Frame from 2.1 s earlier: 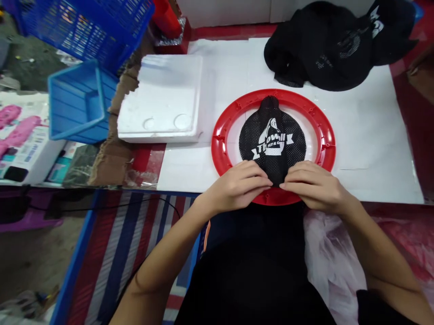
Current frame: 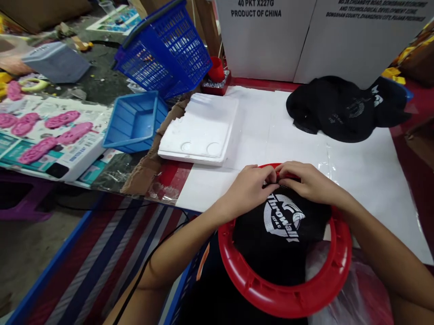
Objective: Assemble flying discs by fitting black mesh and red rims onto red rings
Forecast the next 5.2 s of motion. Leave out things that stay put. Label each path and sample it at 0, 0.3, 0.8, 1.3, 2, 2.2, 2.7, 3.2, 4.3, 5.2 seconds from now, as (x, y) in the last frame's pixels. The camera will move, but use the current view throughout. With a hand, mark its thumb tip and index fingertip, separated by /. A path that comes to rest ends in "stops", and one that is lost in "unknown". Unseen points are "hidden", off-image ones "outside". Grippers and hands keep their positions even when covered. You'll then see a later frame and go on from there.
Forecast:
red plastic ring with pegs: (285, 240) (284, 238) (283, 238) (283, 238) (282, 211) (297, 199) (286, 228) (280, 228) (277, 226) (275, 226)
black mesh with white logo: (282, 221) (282, 221) (281, 220) (281, 217) (281, 200) (291, 190) (287, 222) (282, 217) (278, 213) (276, 214)
left hand: (277, 185)/(274, 184) (280, 178)/(278, 175) (277, 174)/(277, 177) (276, 173)/(276, 176) (263, 165)/(259, 162) (262, 190)/(257, 177) (302, 189)/(289, 181) (292, 169)/(292, 170) (289, 164)/(293, 167) (285, 166)/(291, 169)
right hand: (280, 180)/(277, 182) (282, 177)/(282, 175) (283, 170)/(281, 168) (284, 169)/(281, 169) (305, 163)/(302, 167) (318, 176)/(319, 175) (290, 171)/(287, 173) (299, 164)/(297, 163) (299, 168)/(298, 169) (299, 166)/(298, 170)

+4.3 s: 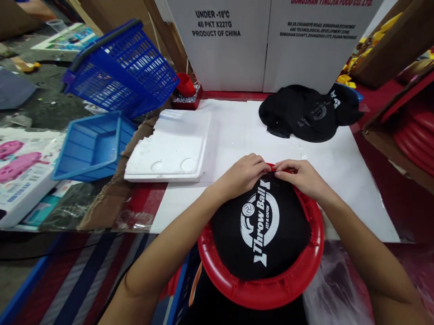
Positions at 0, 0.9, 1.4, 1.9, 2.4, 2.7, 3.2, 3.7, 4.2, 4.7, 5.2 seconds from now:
red plastic ring with pegs: (260, 236) (260, 235) (262, 232) (272, 229) (275, 231) (272, 240) (272, 238) (271, 239) (273, 249) (273, 249) (270, 246)
black mesh with white logo: (260, 222) (260, 223) (262, 219) (270, 218) (272, 220) (269, 225) (268, 226) (267, 227) (269, 237) (269, 235) (266, 234)
left hand: (265, 172)/(270, 173) (263, 173)/(269, 176) (266, 172)/(272, 174) (256, 198)/(254, 187) (253, 187)/(250, 184) (245, 184)/(244, 184) (238, 182)/(244, 184) (254, 190)/(257, 185) (253, 190)/(256, 191) (247, 185)/(251, 180) (246, 182)/(252, 181)
right hand: (275, 173)/(275, 175) (276, 172)/(276, 176) (278, 173)/(280, 176) (282, 175)/(276, 175) (275, 184)/(277, 180) (280, 175)/(284, 177) (278, 173)/(280, 177) (268, 193)/(260, 188) (266, 190)/(259, 186) (267, 180)/(269, 184) (269, 178)/(270, 182)

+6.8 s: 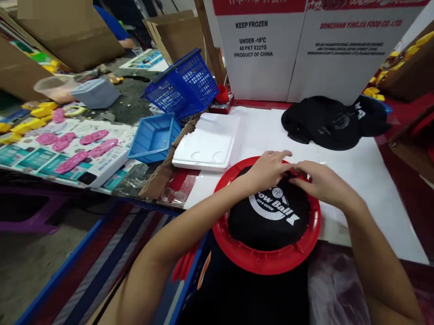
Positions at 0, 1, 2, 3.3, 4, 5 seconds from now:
red plastic ring with pegs: (266, 215) (268, 229) (266, 229) (265, 235) (266, 235) (278, 229)
black mesh with white logo: (270, 206) (270, 218) (270, 217) (268, 222) (268, 222) (281, 223)
left hand: (280, 171)/(291, 170) (264, 177)/(262, 178) (256, 175)/(261, 174) (261, 176)/(269, 179) (266, 174)/(272, 178) (262, 192)/(265, 190)
right hand: (296, 182)/(296, 180) (282, 180)/(280, 180) (276, 175)/(276, 180) (279, 176)/(281, 181) (280, 173)/(280, 178) (277, 193)/(267, 181)

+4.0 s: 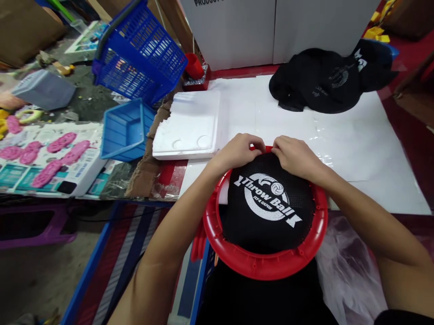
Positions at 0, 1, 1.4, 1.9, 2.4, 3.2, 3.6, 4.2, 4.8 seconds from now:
red plastic ring with pegs: (265, 213) (277, 206) (277, 209) (277, 213) (275, 214) (262, 212) (262, 212) (266, 223) (272, 221)
black mesh with white logo: (267, 200) (279, 199) (279, 204) (280, 209) (278, 208) (263, 207) (263, 206) (268, 215) (274, 214)
left hand: (257, 152)/(265, 155) (256, 171)/(259, 169) (257, 178)/(252, 172) (252, 180)/(250, 179) (239, 168)/(243, 171) (230, 159)/(234, 163) (229, 161)/(235, 164) (250, 171)/(251, 172) (246, 163)/(253, 162)
right hand: (273, 149)/(274, 154) (272, 171)/(260, 159) (282, 172)/(282, 165) (285, 165)/(291, 164) (286, 153)/(288, 158) (282, 159)/(283, 164) (279, 159)/(279, 164) (274, 166)/(275, 168) (278, 161)/(279, 168)

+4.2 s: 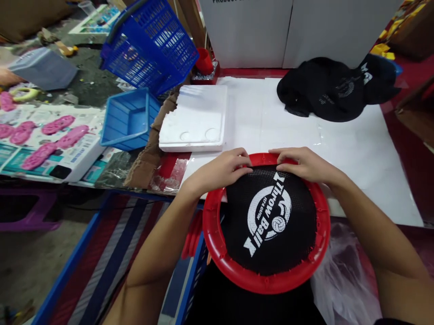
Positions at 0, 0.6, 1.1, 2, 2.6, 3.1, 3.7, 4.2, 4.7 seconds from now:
red plastic ring with pegs: (267, 223) (271, 222) (271, 222) (273, 221) (292, 183) (284, 212) (281, 214) (270, 207) (267, 208)
black mesh with white logo: (269, 216) (275, 215) (273, 215) (275, 214) (292, 179) (284, 208) (282, 206) (270, 201) (267, 201)
left hand: (254, 171)/(254, 172) (251, 162)/(257, 162) (262, 161)/(266, 164) (265, 157)/(271, 159) (269, 170)/(262, 162) (267, 176)/(270, 164) (259, 160)/(257, 164) (254, 149)/(257, 154) (254, 148)/(255, 152)
right hand: (278, 168)/(279, 170) (282, 163)/(282, 170) (273, 159)/(273, 164) (282, 159)/(284, 164) (312, 154)/(309, 152) (301, 169)/(302, 169) (296, 157)/(298, 158) (292, 153)/(292, 158) (292, 155)/(294, 162)

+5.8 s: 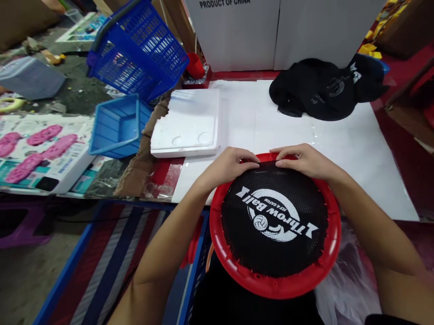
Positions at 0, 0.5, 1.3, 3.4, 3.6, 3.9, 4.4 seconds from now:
red plastic ring with pegs: (275, 225) (271, 223) (265, 224) hidden (259, 199) (264, 216) (275, 249)
black mesh with white logo: (274, 217) (271, 214) (265, 216) hidden (262, 189) (270, 195) (273, 221)
smooth red plastic rim: hidden hidden hidden hidden (341, 115) (272, 194) (277, 235)
left hand: (259, 164)/(261, 167) (256, 159)/(265, 151) (265, 160)/(269, 162) unknown

